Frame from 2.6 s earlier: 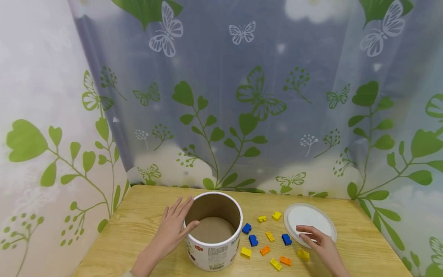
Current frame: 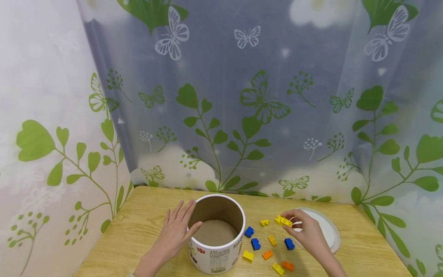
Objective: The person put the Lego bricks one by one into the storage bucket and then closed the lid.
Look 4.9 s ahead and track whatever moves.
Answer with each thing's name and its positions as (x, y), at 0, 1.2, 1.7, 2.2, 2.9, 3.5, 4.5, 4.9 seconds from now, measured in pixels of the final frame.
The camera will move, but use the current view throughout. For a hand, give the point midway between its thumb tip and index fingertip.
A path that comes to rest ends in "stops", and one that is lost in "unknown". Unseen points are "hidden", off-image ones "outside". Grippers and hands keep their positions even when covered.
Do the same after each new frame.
yellow Lego brick: (286, 222) (246, 202) (227, 201) (216, 208) (198, 231) hidden hidden hidden
right hand: (279, 217) (240, 199) (224, 198) (215, 204) (215, 201) (228, 194) (267, 206) (275, 220)

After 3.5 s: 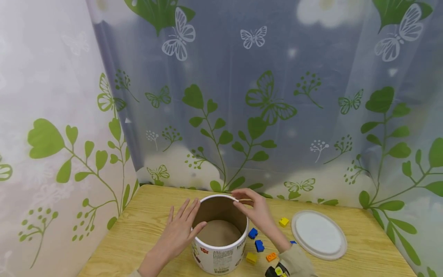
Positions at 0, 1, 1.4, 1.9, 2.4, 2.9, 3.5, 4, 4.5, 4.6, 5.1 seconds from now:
blue Lego brick: (293, 243) (293, 243) (293, 243) (293, 243) (291, 247) (291, 248) (287, 228) (282, 221) (267, 208) (261, 206) (237, 200)
right hand: (232, 194) (272, 208) (280, 222) (286, 235) (284, 241) (285, 242) (282, 223) (276, 216) (262, 205) (258, 202) (233, 197)

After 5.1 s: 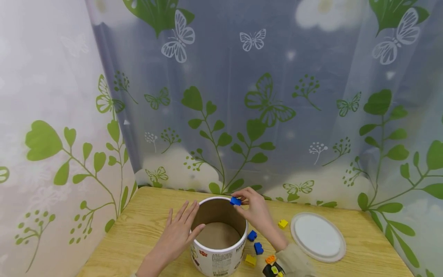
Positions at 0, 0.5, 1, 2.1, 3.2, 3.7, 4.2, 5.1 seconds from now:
blue Lego brick: (236, 202) (221, 208) (220, 211) (230, 239) stops
orange Lego brick: (291, 271) (291, 271) (291, 271) (291, 271) (291, 271) (291, 271) (291, 271) (292, 261)
right hand: (232, 199) (218, 205) (218, 207) (245, 198) (278, 220) (280, 245) (281, 261) (284, 255)

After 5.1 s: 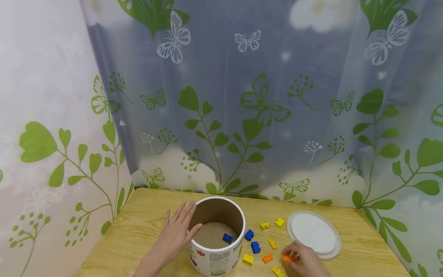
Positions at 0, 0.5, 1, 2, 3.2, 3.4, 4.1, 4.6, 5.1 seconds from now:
orange Lego brick: (289, 259) (289, 237) (284, 226) (243, 204) (219, 210) (220, 209) (208, 229) stops
right hand: (281, 254) (281, 232) (277, 221) (238, 201) (216, 206) (216, 206) (233, 195) (258, 200) (268, 221)

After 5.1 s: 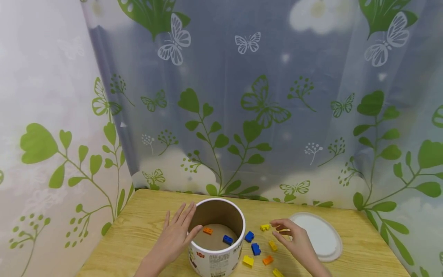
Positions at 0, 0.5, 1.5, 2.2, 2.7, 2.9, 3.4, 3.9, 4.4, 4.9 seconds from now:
yellow Lego brick: (278, 273) (278, 273) (279, 268) (284, 242) (281, 226) (279, 222) (267, 211) (247, 205) (226, 210) (220, 212)
right hand: (269, 223) (271, 247) (273, 262) (277, 238) (275, 222) (273, 219) (262, 208) (243, 202) (224, 206) (219, 209)

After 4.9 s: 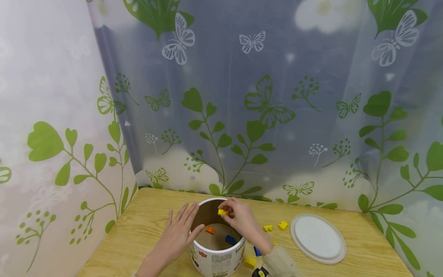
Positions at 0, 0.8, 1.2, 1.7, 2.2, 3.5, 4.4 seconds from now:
yellow Lego brick: (222, 212) (216, 248) stops
small yellow Lego brick: (283, 225) (283, 225) (283, 225) (283, 225) (283, 225) (282, 224) (275, 211)
right hand: (221, 209) (222, 204) (238, 200) (261, 200) (273, 199) (276, 219) (270, 207)

